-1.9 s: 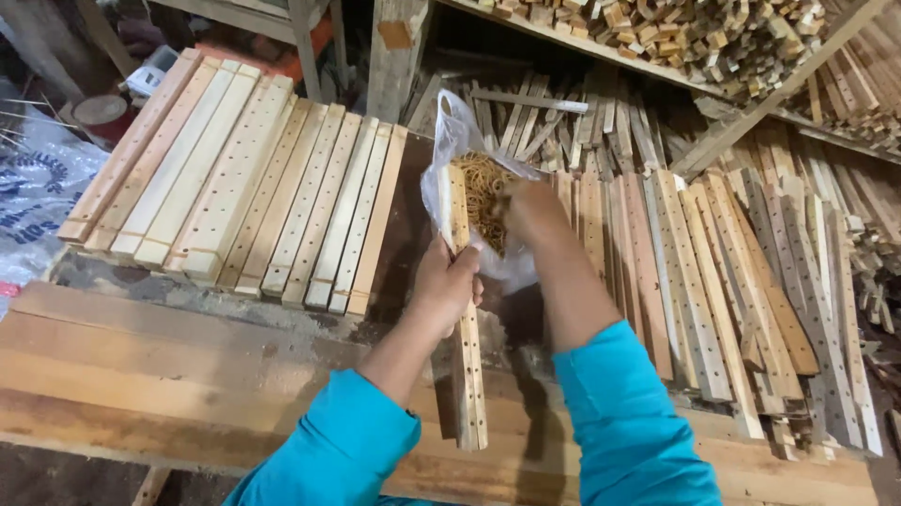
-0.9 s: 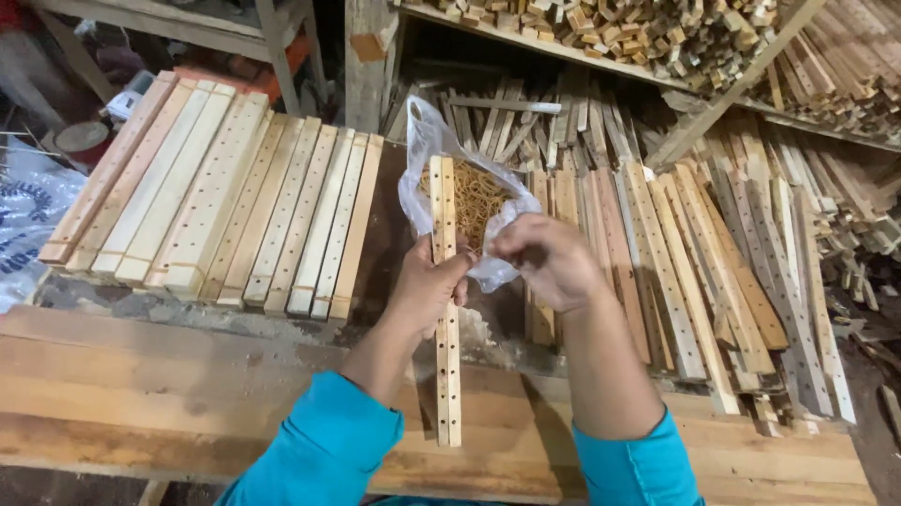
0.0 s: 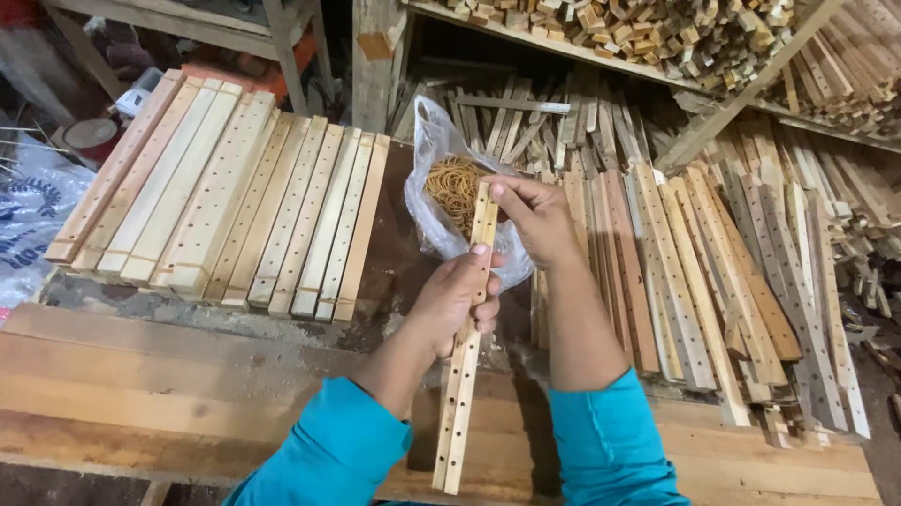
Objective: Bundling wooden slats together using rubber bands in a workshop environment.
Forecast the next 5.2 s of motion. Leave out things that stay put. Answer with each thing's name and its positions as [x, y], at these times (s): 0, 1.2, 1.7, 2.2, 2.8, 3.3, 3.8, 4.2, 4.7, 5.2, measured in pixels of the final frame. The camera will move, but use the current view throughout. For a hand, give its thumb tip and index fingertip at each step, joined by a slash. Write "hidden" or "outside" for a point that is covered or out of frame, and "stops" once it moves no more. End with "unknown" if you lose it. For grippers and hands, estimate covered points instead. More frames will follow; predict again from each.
pale drilled wooden slat bundle: [466, 337] [463, 334] [458, 324] [459, 307] [466, 323] [470, 332] [470, 336] [461, 300] [399, 275] [439, 317]
tan rubber band: [489, 193] [515, 204] [496, 191] [474, 177] [485, 191] [493, 199] hidden hidden hidden hidden
left hand: [486, 242]/[505, 262] [488, 250]/[496, 274] [478, 239]/[488, 265] [472, 228]/[482, 263] [483, 245]/[493, 267] [493, 249]/[498, 279] [491, 253]/[499, 274] [439, 222]/[503, 242] [384, 195]/[404, 201] [429, 220]/[461, 238]
right hand: [491, 187]/[485, 176] [503, 204]/[499, 179] [518, 188]/[518, 226] [497, 176]/[509, 165] [471, 197]/[464, 157] [481, 193]/[469, 169] [521, 176]/[498, 175] [566, 193]/[565, 182] [463, 391]/[466, 387] [498, 199]/[495, 221]

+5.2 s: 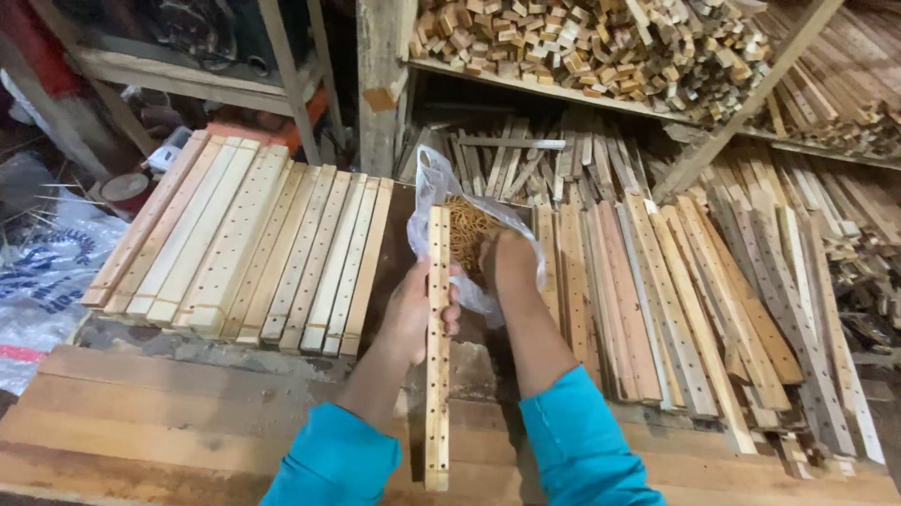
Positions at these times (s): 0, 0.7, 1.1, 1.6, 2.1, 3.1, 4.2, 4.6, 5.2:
pale drilled wooden slat bundle: [438, 347] [445, 358] [446, 361] [447, 358] [458, 346] [464, 356] [285, 254] [264, 240] [266, 235]
tan rubber band: hidden [489, 238] [478, 225] [475, 236] [472, 225] [474, 229] hidden hidden hidden
left hand: [426, 255]/[457, 271] [466, 271]/[467, 289] [472, 279]/[473, 287] [465, 273]/[468, 283] [463, 272]/[468, 277] [478, 282]/[483, 286] [197, 215]/[217, 199] [227, 287]/[215, 266] [259, 308]/[219, 266]
right hand: [494, 232]/[494, 253] [504, 226]/[503, 218] [468, 227]/[468, 213] [479, 217]/[490, 252] [491, 214]/[505, 199] [478, 208]/[460, 197] [304, 262]/[306, 250] [267, 234]/[272, 232] [289, 225]/[291, 226]

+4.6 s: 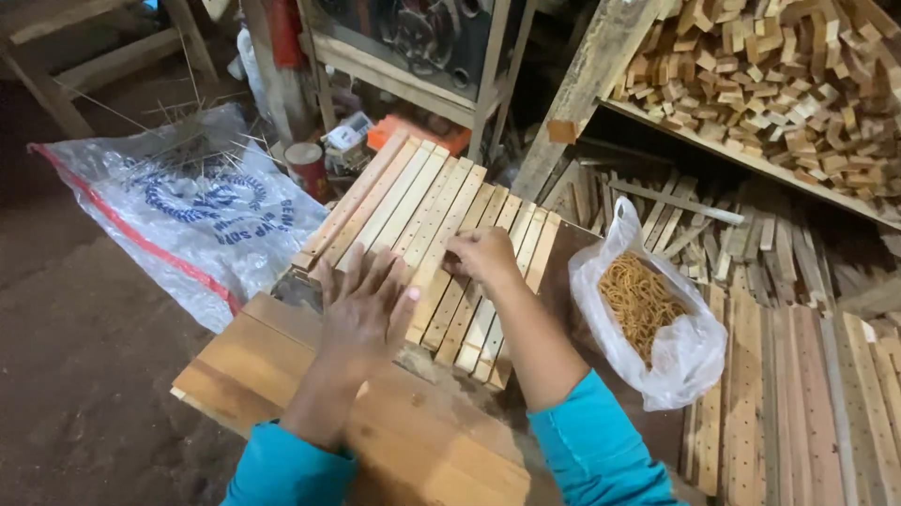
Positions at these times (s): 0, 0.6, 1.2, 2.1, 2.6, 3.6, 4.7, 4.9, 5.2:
tan drilled wooden slat bundle: [707, 387] [707, 387] [707, 387] [714, 398] [727, 422] [663, 396] [633, 401] [626, 401] [605, 397]
left hand: [417, 295]/[404, 268] [429, 318]/[404, 268] [700, 482]/[671, 479] [695, 441]/[683, 425] [692, 456]/[708, 486] [697, 397]/[701, 398] [669, 359]/[666, 371] [657, 349]/[666, 358] [626, 328]/[638, 349]
right hand: [446, 247]/[446, 244] [473, 245]/[469, 245] outside outside/[736, 495] outside/[745, 496] outside/[644, 500] outside outside/[624, 504] outside/[626, 494]

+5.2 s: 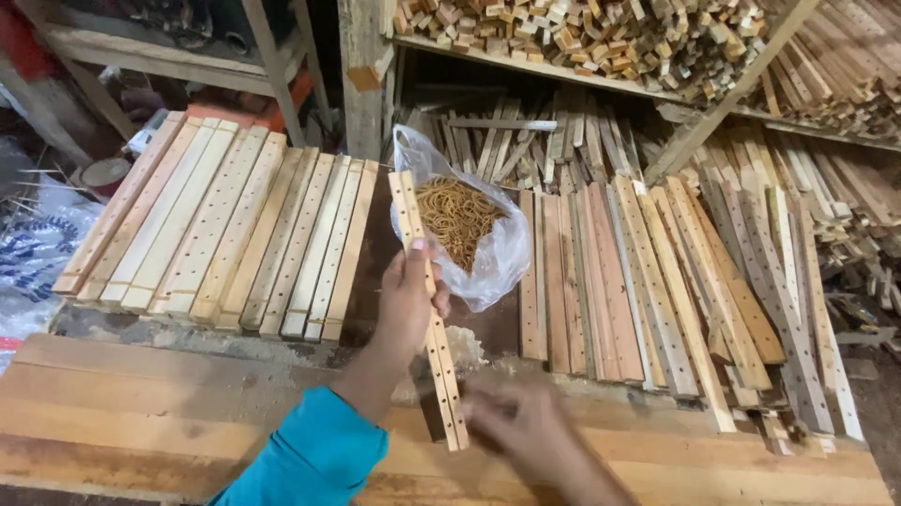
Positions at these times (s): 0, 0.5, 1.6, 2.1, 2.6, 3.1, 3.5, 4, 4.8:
tan drilled wooden slat bundle: [429, 312] [434, 318] [431, 317] [435, 319] [433, 319] [433, 318] [444, 328] [452, 342] [439, 318]
tan rubber band: hidden hidden [449, 250] [453, 253] [453, 252] [459, 250] [460, 200] [465, 211] [458, 197]
left hand: [417, 242]/[437, 259] [422, 250]/[435, 269] [433, 248]/[434, 268] [447, 244]/[442, 264] [453, 262]/[443, 265] [453, 274]/[446, 272] [452, 253]/[468, 278] [469, 265]/[480, 292] [439, 251]/[453, 275]
right hand: [461, 406]/[463, 387] [479, 254]/[480, 252] [453, 244]/[450, 255] [448, 260]/[449, 265] [454, 251]/[456, 260] [482, 216]/[473, 235] [467, 193]/[476, 172] [455, 191]/[454, 204] [511, 186]/[501, 173]

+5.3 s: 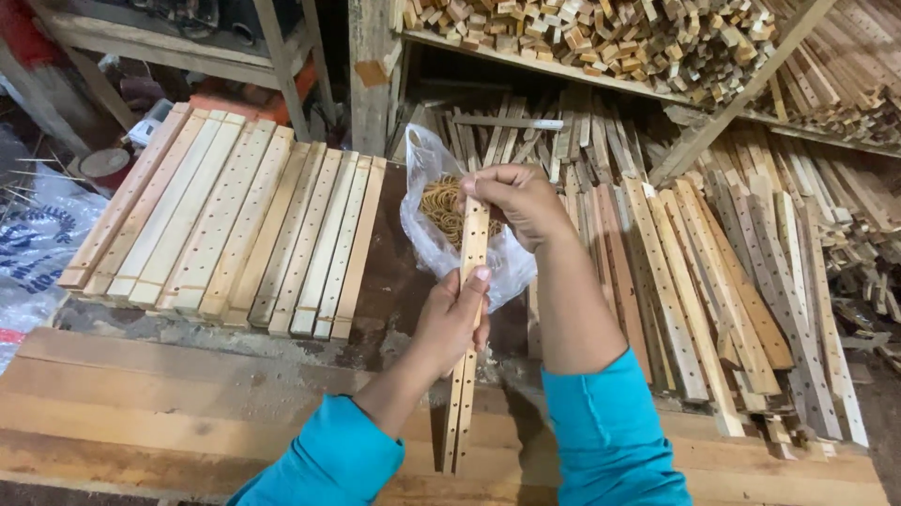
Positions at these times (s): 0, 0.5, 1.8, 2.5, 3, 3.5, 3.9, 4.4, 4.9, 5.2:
tan drilled wooden slat bundle: [466, 335] [466, 332] [348, 252] [447, 325] [451, 328] [441, 314] [448, 316] [452, 318] [438, 314] [447, 318]
tan rubber band: hidden hidden hidden hidden [492, 223] [479, 246] [475, 262] [476, 270] stops
left hand: [483, 267]/[488, 292] [482, 265]/[488, 288] [316, 203]/[331, 200] [466, 246]/[466, 267] [472, 248]/[470, 279] [458, 257]/[445, 246] [472, 264]/[457, 252] [480, 276]/[462, 260] [456, 268]/[440, 256] [467, 270]/[450, 261]
right hand: [463, 182]/[464, 177] [465, 206]/[462, 182] [460, 340]/[460, 337] [484, 239]/[484, 241] [489, 224]/[488, 219] [488, 250]/[481, 245] [481, 264]/[478, 255] [479, 261]/[481, 266] [487, 277]/[485, 284] [523, 250]/[515, 257]

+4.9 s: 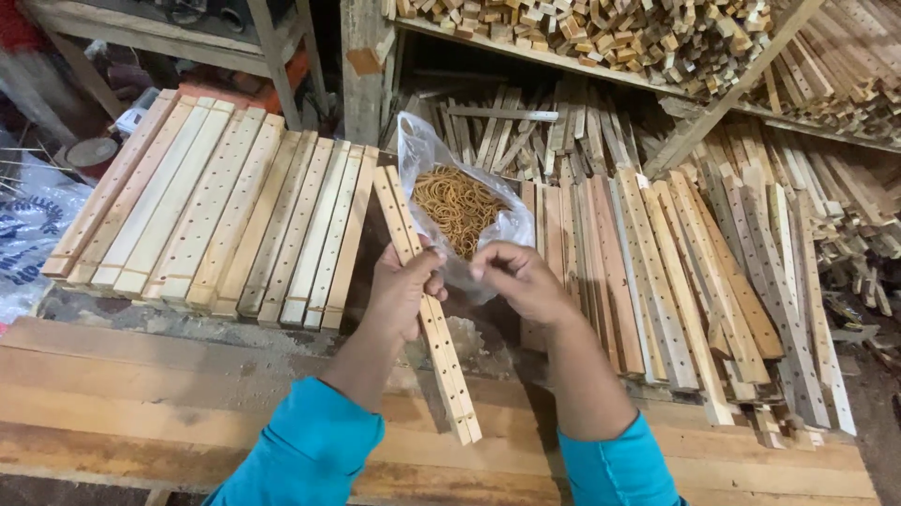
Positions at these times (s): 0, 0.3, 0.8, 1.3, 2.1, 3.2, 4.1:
tan drilled wooden slat bundle: [427, 305] [435, 309] [453, 335] [441, 328] [436, 314] [452, 333] [389, 227]
tan rubber band: [459, 263] [462, 262] [476, 189] [468, 189] [449, 184] [470, 204] hidden
left hand: [444, 258]/[429, 246] [455, 260]/[439, 251] [456, 246]/[483, 278] [443, 237]/[470, 258] [454, 243]/[459, 256] [474, 266]/[472, 257] [393, 330]/[361, 274]
right hand: [476, 268]/[474, 274] [512, 240]/[504, 247] [479, 182]/[479, 169] [482, 182]/[501, 223] [445, 170]/[452, 163] [468, 200]/[453, 197] [403, 133]/[410, 160]

